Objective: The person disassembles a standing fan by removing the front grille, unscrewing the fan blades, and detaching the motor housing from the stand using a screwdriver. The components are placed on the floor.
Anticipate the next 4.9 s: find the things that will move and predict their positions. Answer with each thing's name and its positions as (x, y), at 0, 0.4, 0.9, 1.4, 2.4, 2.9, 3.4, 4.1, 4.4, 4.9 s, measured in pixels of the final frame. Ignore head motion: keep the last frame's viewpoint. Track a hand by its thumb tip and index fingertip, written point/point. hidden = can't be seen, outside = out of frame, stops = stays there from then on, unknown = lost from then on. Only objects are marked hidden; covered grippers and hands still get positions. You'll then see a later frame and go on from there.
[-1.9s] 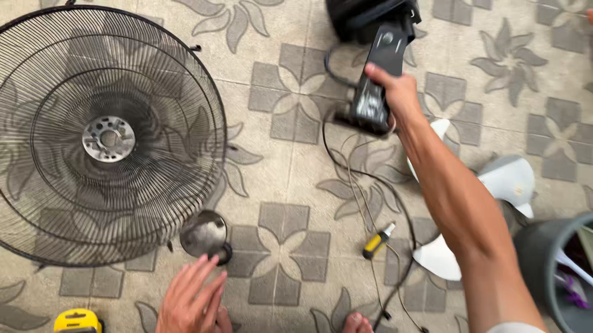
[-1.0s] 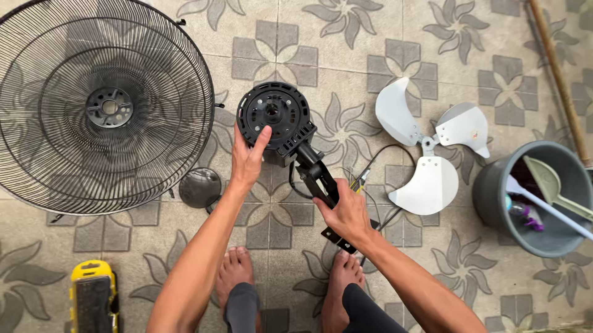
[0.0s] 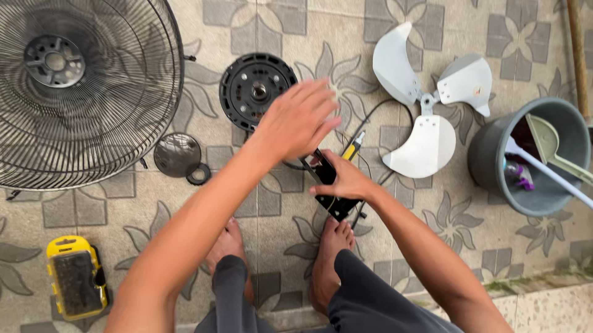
black fan motor with mounting bracket: (289, 134) (294, 144) (294, 142) (296, 149) (295, 140) stops
yellow and black screwdriver: (353, 148) (353, 148) (353, 148) (353, 148) (353, 148) (353, 148) (367, 150) (361, 64) (303, 59) (303, 56)
left hand: (332, 123)/(326, 107) (338, 117)/(324, 108) (337, 115)/(318, 101) (345, 128)/(326, 117) (256, 102)/(246, 83) (260, 109)/(249, 81) (219, 100)/(217, 122) (252, 107)/(256, 86) (288, 124)/(279, 79) (292, 124)/(278, 75)
right hand: (313, 192)/(316, 158) (321, 195)/(316, 157) (321, 200)/(319, 170) (314, 205)/(316, 168) (305, 110)/(315, 92) (322, 119)/(323, 104) (363, 158)/(378, 152) (373, 73)/(375, 55) (314, 73)/(317, 50) (311, 75)/(316, 44)

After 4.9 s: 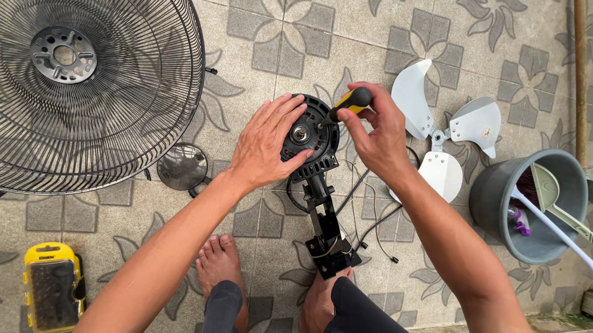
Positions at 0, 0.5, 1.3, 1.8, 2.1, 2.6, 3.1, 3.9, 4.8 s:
yellow and black screwdriver: (347, 105) (328, 117) (331, 119) (333, 120) (334, 120) (335, 120) (335, 118) (327, 112) (328, 117)
left hand: (310, 154)/(304, 103) (293, 159)/(271, 103) (300, 162)/(267, 97) (308, 174)/(274, 99) (311, 169)/(280, 96) (322, 142)/(324, 119) (322, 139)/(324, 118) (320, 140)/(320, 119) (319, 140)/(319, 120)
right hand: (339, 111)/(350, 83) (316, 111)/(340, 104) (331, 99)/(329, 106) (328, 102)/(343, 128) (312, 102)/(324, 112) (328, 130)/(340, 115) (328, 129)/(343, 113) (317, 120)/(327, 85) (319, 122)/(314, 81)

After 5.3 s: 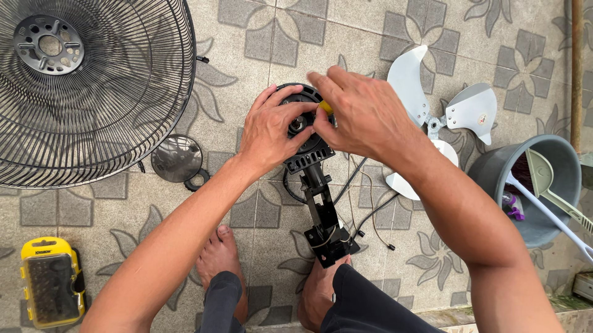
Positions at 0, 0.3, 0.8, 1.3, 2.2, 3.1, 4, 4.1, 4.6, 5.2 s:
right hand: (319, 109)/(319, 76) (313, 102)/(311, 72) (320, 101)/(313, 75) (312, 111)/(310, 86) (323, 109)/(327, 89) (313, 114)/(324, 94) (315, 110)/(326, 92) (312, 104)/(329, 90) (316, 109)/(325, 84) (312, 107)/(319, 73)

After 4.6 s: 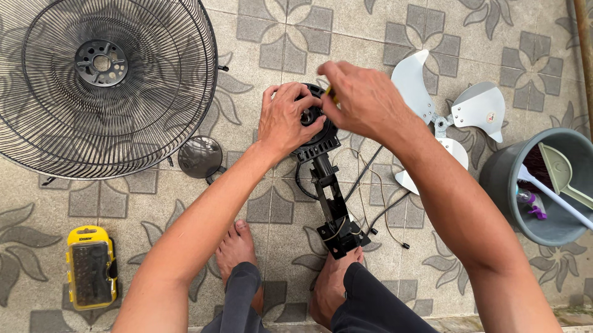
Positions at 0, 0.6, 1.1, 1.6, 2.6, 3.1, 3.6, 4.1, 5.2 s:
yellow and black screwdriver: (329, 93) (330, 93) (327, 93) (325, 87) (320, 99) (318, 100) (319, 97) (323, 85) (321, 86)
right hand: (322, 97)/(329, 75) (317, 95)/(322, 65) (315, 96)/(330, 69) (312, 97)/(324, 72) (321, 105)/(314, 85) (315, 100)/(315, 83) (310, 100)/(323, 86) (313, 92)/(327, 76) (313, 91)/(325, 80)

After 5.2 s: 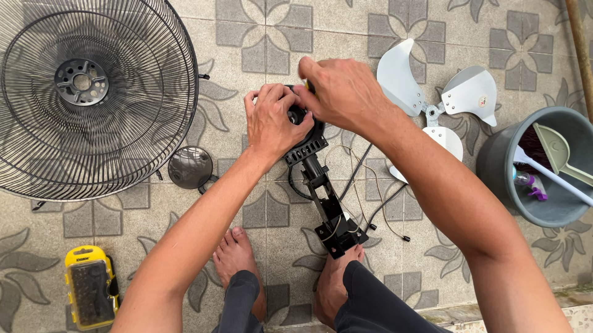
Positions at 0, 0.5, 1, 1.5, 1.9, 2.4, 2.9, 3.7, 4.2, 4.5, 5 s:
yellow and black screwdriver: (308, 86) (304, 100) (314, 92) (310, 97) (305, 94) (305, 95) (357, 47) (378, 101) (282, 117) (272, 116) (269, 116)
small silver screw: hidden hidden hidden hidden hidden hidden (274, 86) (245, 123) hidden hidden hidden
left hand: (309, 117)/(298, 108) (308, 120)/(298, 108) (309, 120)/(300, 110) (309, 119)/(300, 109) (310, 120)/(301, 110) (312, 116)/(302, 106) (285, 84)/(282, 81) (251, 123)/(250, 119) (262, 143)/(261, 133) (269, 148)/(265, 137) (274, 152)/(264, 136)
right hand: (300, 92)/(312, 80) (297, 103)/(306, 84) (300, 97)/(314, 78) (299, 97)/(312, 81) (299, 100)/(308, 80) (298, 102)/(293, 75) (352, 43)/(369, 31) (375, 103)/(379, 93) (274, 132)/(278, 96) (264, 130)/(266, 97) (262, 130)/(264, 99)

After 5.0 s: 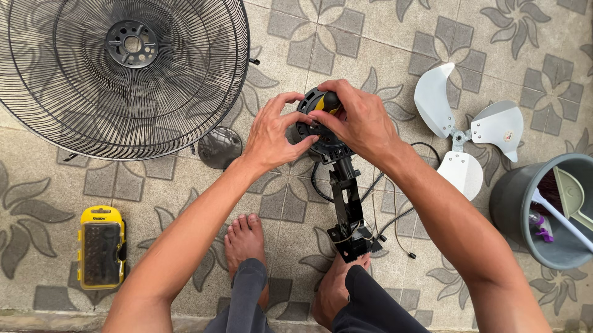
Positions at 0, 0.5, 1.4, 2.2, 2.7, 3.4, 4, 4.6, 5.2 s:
yellow and black screwdriver: (323, 105) (317, 112) (309, 111) hidden hidden (309, 118) (311, 110) stops
right hand: (313, 117)/(321, 87) (308, 124)/(313, 102) (302, 120)/(313, 103) (302, 91)/(315, 124) (304, 104)/(324, 91) (309, 124)/(310, 110) (304, 119)/(315, 101) (306, 115)/(317, 100) (310, 119)/(312, 105)

